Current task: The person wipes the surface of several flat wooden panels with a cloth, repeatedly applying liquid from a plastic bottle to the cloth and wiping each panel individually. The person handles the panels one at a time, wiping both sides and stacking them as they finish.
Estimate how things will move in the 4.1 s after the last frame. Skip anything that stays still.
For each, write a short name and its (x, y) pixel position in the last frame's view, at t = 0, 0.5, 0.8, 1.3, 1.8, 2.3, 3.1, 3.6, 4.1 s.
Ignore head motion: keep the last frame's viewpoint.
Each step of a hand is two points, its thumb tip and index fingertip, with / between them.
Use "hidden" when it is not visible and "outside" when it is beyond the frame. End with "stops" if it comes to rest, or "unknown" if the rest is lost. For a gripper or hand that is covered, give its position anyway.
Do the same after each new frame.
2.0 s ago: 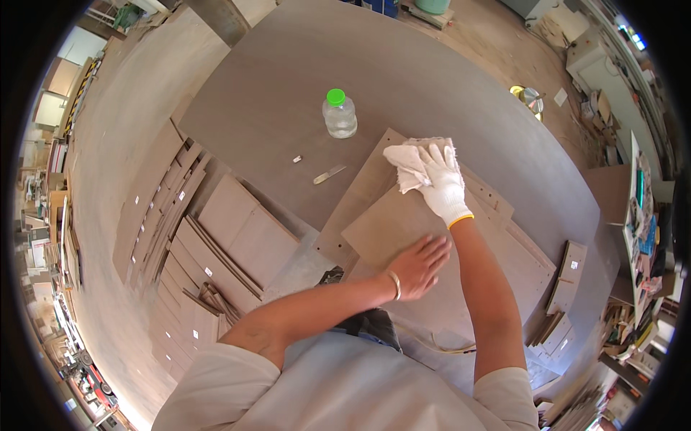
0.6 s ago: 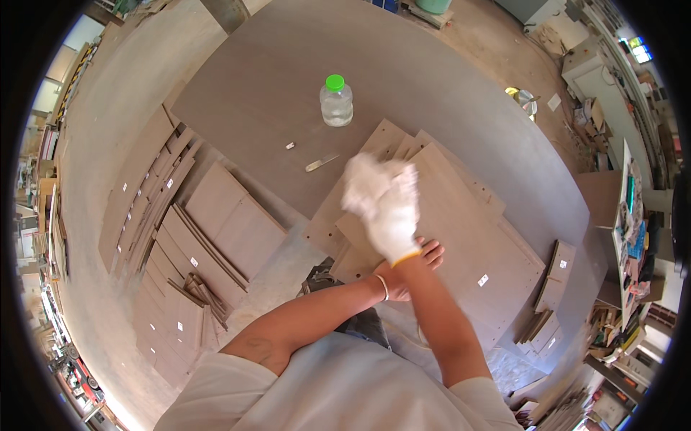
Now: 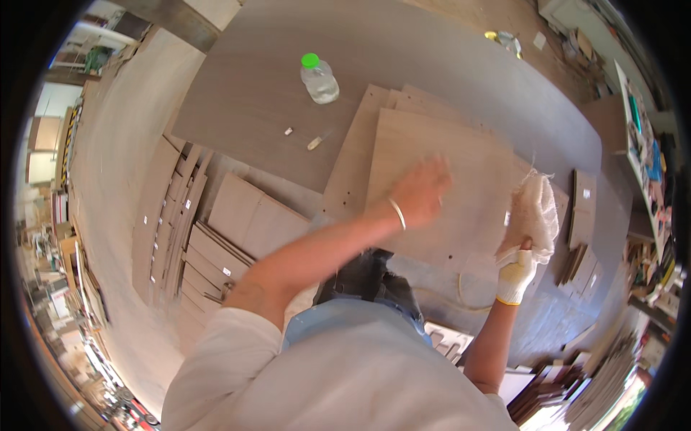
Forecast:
pale pink wiping cloth: (531, 215) (380, 234) (355, 234) (381, 231) (378, 227) (502, 215) (471, 277) (494, 257) (489, 262)
brown wooden panel: (441, 183) (429, 187) (429, 183) (424, 174) (430, 173) (434, 176) (432, 209) stops
left hand: (437, 201)/(448, 175) (414, 166)/(429, 145) (418, 167)/(432, 145) (419, 166)/(433, 143) (413, 166)/(429, 143) (406, 165)/(423, 142) (403, 279)/(422, 241) (384, 254)/(396, 213) (397, 259)/(402, 215)
right hand: (518, 236)/(520, 219) (383, 258)/(384, 235) (354, 258)/(358, 231) (375, 250)/(391, 232) (371, 251)/(384, 231) (501, 230)/(509, 223) (481, 276)/(475, 265) (495, 255)/(492, 244) (491, 252)/(490, 239)

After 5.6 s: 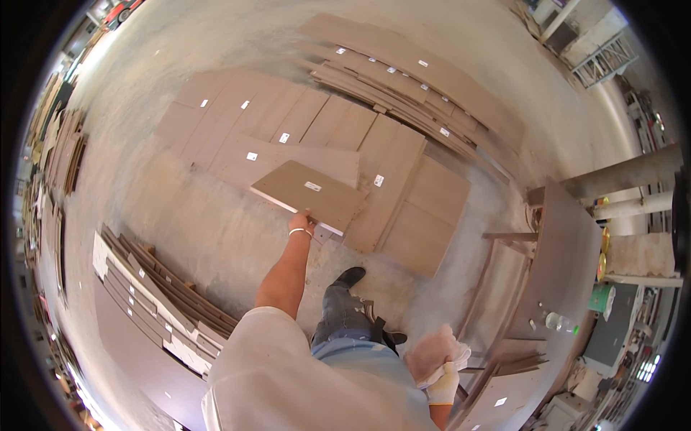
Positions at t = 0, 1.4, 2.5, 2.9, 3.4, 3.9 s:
pale pink wiping cloth: (434, 353) (440, 416) (511, 398) (516, 397) (537, 377) (543, 373)
brown wooden panel with label and corner holes: (514, 364) (509, 403) (541, 398) (537, 391) (540, 391) (544, 394)
left hand: (306, 206)/(306, 205) (486, 347)/(481, 333) (498, 378)/(508, 376) stops
right hand: (448, 358)/(443, 347) (441, 422)/(442, 418) (507, 398)/(506, 404) (513, 397)/(515, 399) (536, 375)/(539, 372) (542, 370)/(544, 369)

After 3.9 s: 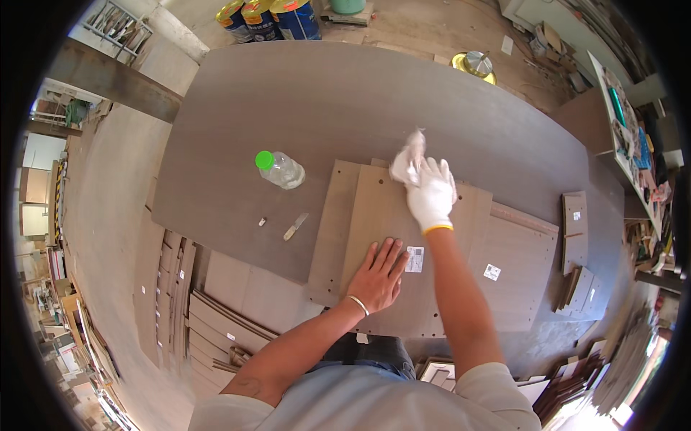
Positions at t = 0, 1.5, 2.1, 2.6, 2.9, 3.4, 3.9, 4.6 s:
pale pink wiping cloth: (411, 162) (341, 306) (388, 324) (371, 308) (334, 306) (332, 301) (455, 301) (390, 368)
brown wooden panel with label and corner holes: (412, 252) (390, 295) (416, 278) (437, 280) (439, 298) (431, 313) (429, 311) (404, 342)
left hand: (398, 281)/(403, 255) (393, 236)/(410, 216) (382, 232)/(401, 218) (380, 233)/(400, 215) (398, 238)/(403, 209) (399, 229)/(402, 201) (384, 228)/(399, 205) (325, 299)/(349, 292)
right hand: (399, 170)/(403, 159) (345, 322)/(331, 302) (397, 341)/(389, 326) (365, 331)/(371, 314) (332, 327)/(334, 307) (324, 320)/(329, 301) (456, 322)/(464, 310) (387, 372)/(388, 367)

